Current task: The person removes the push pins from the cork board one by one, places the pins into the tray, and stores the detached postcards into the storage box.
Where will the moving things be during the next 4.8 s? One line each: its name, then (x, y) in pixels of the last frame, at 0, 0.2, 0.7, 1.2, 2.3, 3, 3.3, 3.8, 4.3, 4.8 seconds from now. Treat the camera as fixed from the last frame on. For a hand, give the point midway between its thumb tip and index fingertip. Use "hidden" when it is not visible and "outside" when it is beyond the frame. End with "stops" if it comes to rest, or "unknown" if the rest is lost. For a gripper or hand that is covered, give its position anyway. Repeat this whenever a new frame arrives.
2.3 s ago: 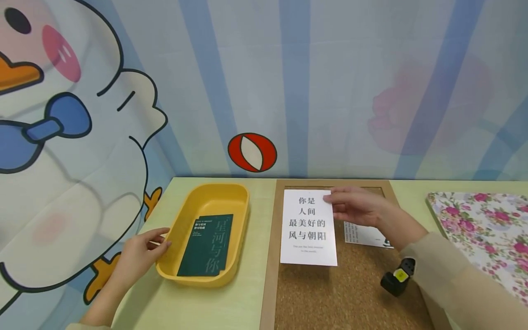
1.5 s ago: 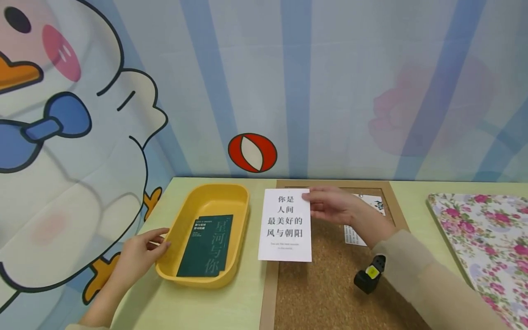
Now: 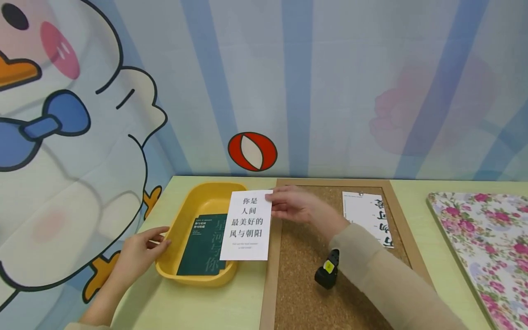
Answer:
white postcard with four lines of black Chinese text: (247, 225) (242, 227) (229, 226) (216, 229) (201, 241) (201, 243) (205, 246) stops
left hand: (177, 230) (178, 230) (177, 230) (177, 230) (177, 230) (178, 230) (177, 230) (178, 227) (188, 222) (211, 218)
right hand: (263, 195) (259, 197) (248, 195) (234, 197) (219, 211) (227, 206) (231, 205) (250, 197) (271, 193) (290, 192)

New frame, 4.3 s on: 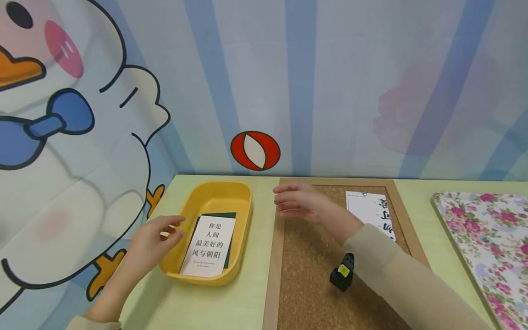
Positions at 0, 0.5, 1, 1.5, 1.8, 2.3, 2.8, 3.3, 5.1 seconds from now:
left hand: (191, 221) (214, 217) (240, 220) (277, 231) (302, 240) (329, 245) (349, 233) (357, 230) (356, 232)
right hand: (274, 192) (293, 191) (318, 193) (343, 192) (354, 190) (363, 188) (360, 185) (359, 188) (355, 194)

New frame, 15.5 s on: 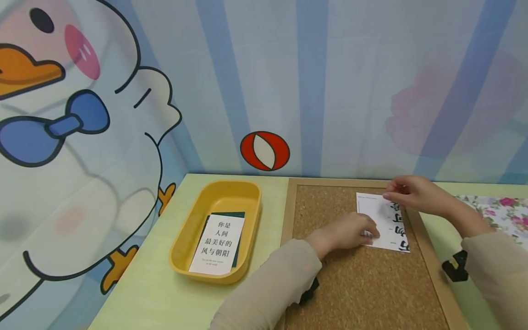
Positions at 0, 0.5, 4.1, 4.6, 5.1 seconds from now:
small push pin: (384, 195) (401, 204) hidden hidden hidden
left hand: (366, 233) (367, 233) (366, 234) (369, 232) (359, 222)
right hand: (375, 195) (394, 204) unknown

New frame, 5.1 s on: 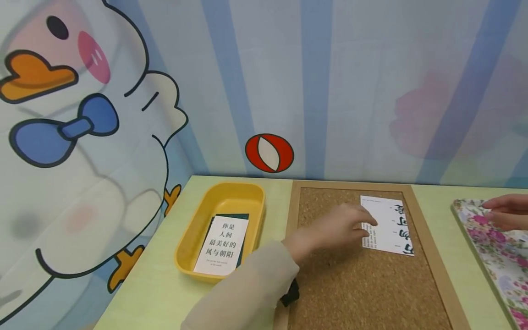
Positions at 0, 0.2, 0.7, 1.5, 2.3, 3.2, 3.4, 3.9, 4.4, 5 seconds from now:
left hand: (363, 225) (347, 216) (304, 207) (222, 213) (195, 218) (197, 222) stops
right hand: (464, 202) (451, 203) (420, 202) (402, 205) (390, 208) (388, 215) (385, 216) stops

